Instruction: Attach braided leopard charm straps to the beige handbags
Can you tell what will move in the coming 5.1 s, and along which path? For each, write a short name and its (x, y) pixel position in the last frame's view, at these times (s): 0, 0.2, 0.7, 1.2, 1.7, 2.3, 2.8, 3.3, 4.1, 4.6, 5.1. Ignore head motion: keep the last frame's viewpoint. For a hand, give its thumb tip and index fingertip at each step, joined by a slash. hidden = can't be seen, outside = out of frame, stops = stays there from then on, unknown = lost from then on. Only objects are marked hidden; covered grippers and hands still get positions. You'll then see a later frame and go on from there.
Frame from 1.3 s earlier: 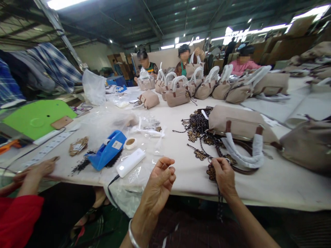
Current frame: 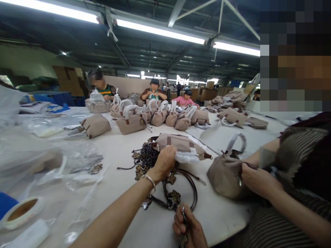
beige handbag with wrapped handles: (181, 146) (174, 151) (128, 228) (121, 230) (116, 228) (104, 227) (103, 223) (103, 225) (99, 232) stops
braided leopard charm strap: (184, 229) (183, 227) outside outside outside outside outside outside outside outside (138, 237)
left hand: (173, 155)/(177, 155) (168, 120)/(169, 120) (122, 160)/(122, 161) (120, 227)/(120, 214) (141, 206)/(140, 204) (131, 222)/(134, 219) (131, 217)/(133, 215) (128, 224)/(133, 219) (128, 228)/(136, 220) (130, 229)/(137, 225) (129, 228)/(134, 211)
right hand: (185, 207)/(183, 215) (185, 207)/(182, 213) (182, 245)/outside (167, 238)/(167, 215) (164, 245)/(166, 245) (141, 220)/(144, 225) (143, 218)/(144, 231) (141, 221)/(139, 235) (128, 234)/(139, 213) (131, 237)/(137, 218) (131, 222)/(126, 225)

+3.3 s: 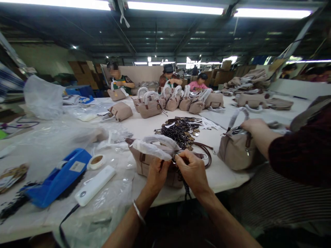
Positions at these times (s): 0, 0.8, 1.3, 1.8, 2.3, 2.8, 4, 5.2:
beige handbag with wrapped handles: (153, 161) (152, 162) (152, 162) (152, 163) (152, 164) (153, 162) (155, 160) (162, 157)
braided leopard charm strap: (182, 178) (180, 178) (183, 176) (177, 163) (176, 158) (183, 168) (168, 172) (173, 177)
left hand: (169, 159)/(171, 159) (172, 157)/(174, 157) (173, 158)/(175, 159) (171, 158)/(171, 154) (170, 153)/(168, 152) (172, 156)/(170, 155) (173, 164)/(174, 166) (170, 174)/(171, 168)
right hand: (178, 156)/(177, 162) (174, 157)/(175, 154) (175, 160)/(174, 156) (172, 156)/(169, 158) (170, 163)/(170, 159) (173, 157)/(172, 160) (172, 164)/(177, 167) (182, 174)/(183, 177)

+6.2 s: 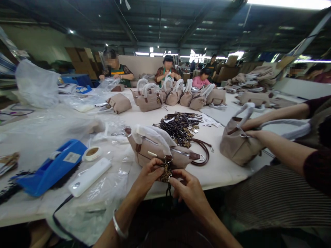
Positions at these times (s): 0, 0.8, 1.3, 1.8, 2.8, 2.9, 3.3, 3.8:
beige handbag with wrapped handles: (158, 152) (158, 152) (157, 154) (163, 159) (158, 155) stops
left hand: (166, 168)/(164, 168) (166, 172)/(168, 170) (161, 172)/(163, 173) (152, 174)/(152, 178) (129, 145)/(128, 147) (129, 145)/(127, 148) (129, 143)/(127, 147) (128, 142)/(130, 145)
right hand: (170, 177)/(170, 175) (172, 183)/(174, 182) (205, 158)/(203, 161) (187, 167)/(186, 167) unknown

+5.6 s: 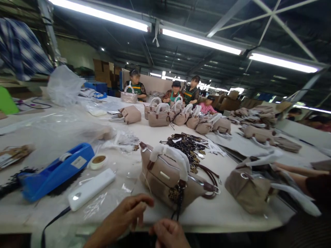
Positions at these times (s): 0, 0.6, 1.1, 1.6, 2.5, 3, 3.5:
thin clear plastic tie: (151, 194) (186, 223) (206, 197) (202, 182) hidden hidden hidden
left hand: (147, 199)/(152, 202) (191, 238)/outside (178, 193)/(176, 187) (175, 190)/(175, 191) (174, 191)/(176, 191) unknown
right hand: (153, 222)/(149, 240) (191, 223)/(183, 219) (210, 203)/(204, 200) (211, 186)/(205, 185) (191, 196)/(187, 202) (189, 194)/(184, 196) (188, 191)/(184, 194)

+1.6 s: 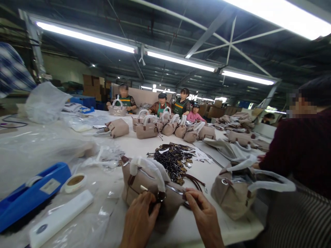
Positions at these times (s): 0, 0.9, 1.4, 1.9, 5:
right hand: (187, 195)/(184, 195) (168, 208)/(164, 216) (168, 207)/(163, 210) (166, 204)/(162, 207) unknown

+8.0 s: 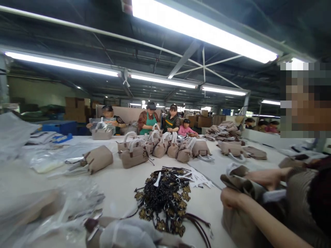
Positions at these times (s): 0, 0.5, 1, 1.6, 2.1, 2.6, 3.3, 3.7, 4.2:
beige handbag with wrapped handles: (132, 236) outside outside outside outside outside outside outside outside

